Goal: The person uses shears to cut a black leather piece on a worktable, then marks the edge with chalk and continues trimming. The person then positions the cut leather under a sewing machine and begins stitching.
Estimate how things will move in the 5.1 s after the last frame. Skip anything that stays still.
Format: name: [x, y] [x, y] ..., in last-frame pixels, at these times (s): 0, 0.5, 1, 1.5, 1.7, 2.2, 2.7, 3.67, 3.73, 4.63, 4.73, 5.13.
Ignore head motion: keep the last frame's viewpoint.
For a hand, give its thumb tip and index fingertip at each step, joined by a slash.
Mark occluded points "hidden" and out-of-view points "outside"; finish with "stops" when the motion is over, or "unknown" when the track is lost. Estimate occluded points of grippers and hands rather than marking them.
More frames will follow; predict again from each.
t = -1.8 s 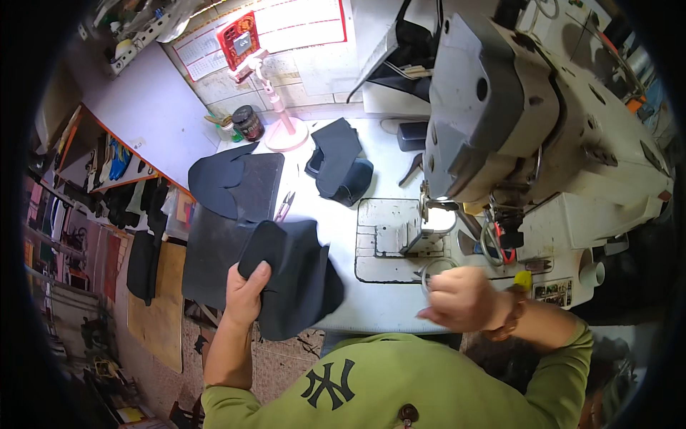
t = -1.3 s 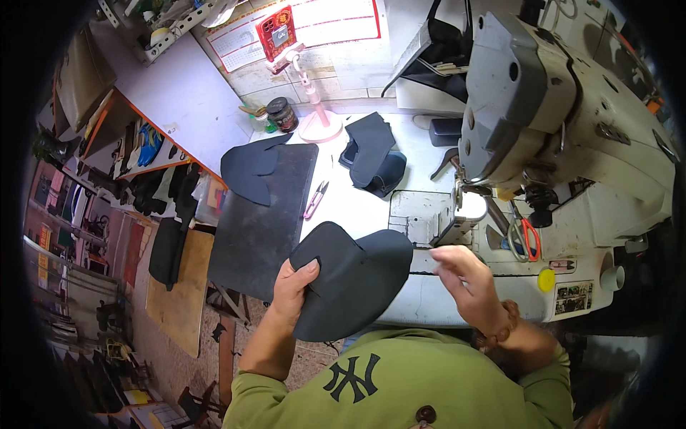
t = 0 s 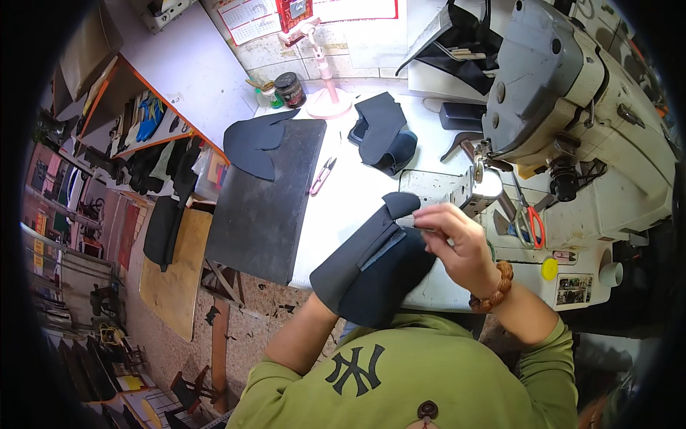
black leather shoe upper: [371, 264] [367, 257] [354, 258] [383, 253] [382, 252] [419, 244] [399, 241] [348, 242] [352, 242] [384, 238] stops
left hand: [398, 267]/[404, 233] [398, 248]/[403, 216] [374, 256]/[382, 227] [366, 235]/[369, 227] [355, 230]/[368, 225] [378, 244]/[383, 229] [360, 233]/[365, 220] [320, 235]/[328, 220] [324, 233]/[333, 218] [351, 235]/[357, 204] [352, 235]/[358, 204] [352, 229]/[357, 203]
right hand: [424, 233]/[420, 225] [404, 240]/[400, 231] [475, 217]/[479, 217] [462, 253]/[424, 239] [433, 253]/[420, 240] [466, 229]/[458, 217] [464, 241]/[459, 227] [432, 269]/[434, 268] [430, 271]/[431, 270] [447, 221]/[439, 223] [436, 226]/[427, 218] [422, 242]/[427, 227]

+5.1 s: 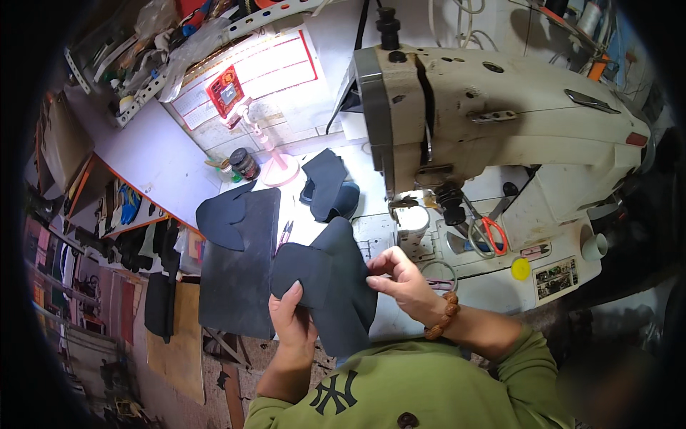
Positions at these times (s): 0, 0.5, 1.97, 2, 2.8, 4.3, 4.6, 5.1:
black leather shoe upper: [330, 283] [377, 273] [398, 242] [398, 242] [396, 247] stops
sewing machine handwheel: [647, 154] [647, 154] [647, 154] [647, 154] [641, 136] [649, 151] stops
left hand: [298, 284]/[300, 262] [333, 270]/[337, 259] [391, 220]/[393, 232] [390, 221]/[391, 233] [390, 241]/[393, 232] [385, 242]/[391, 235] [384, 242]/[387, 234] [385, 238]/[386, 230]
right hand: [368, 282]/[371, 268] [410, 231]/[409, 231] [394, 269]/[396, 271] [390, 274]/[393, 276] [651, 118]/[653, 104] [648, 174]/[644, 168] [642, 190]/[641, 182] [594, 230]/[611, 210]

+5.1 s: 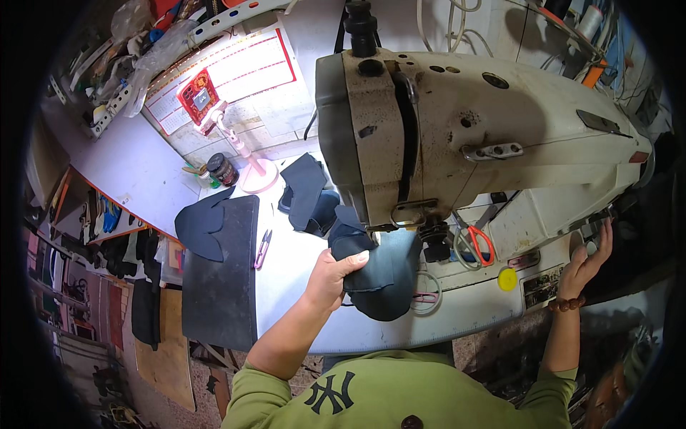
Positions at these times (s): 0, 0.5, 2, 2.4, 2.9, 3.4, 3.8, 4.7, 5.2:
left hand: [365, 255]/[366, 246] [364, 254]/[365, 245] [363, 247]/[365, 238] [362, 242]/[365, 234] [359, 229]/[363, 221] [354, 210]/[361, 203] stops
right hand: [586, 244]/[605, 224] [579, 242]/[592, 220] [429, 281]/[417, 274] [428, 283]/[418, 284] [435, 286]/[424, 287] [454, 281]/[446, 282] [526, 266]/[530, 254] [563, 240]/[584, 220] [552, 243]/[581, 224]

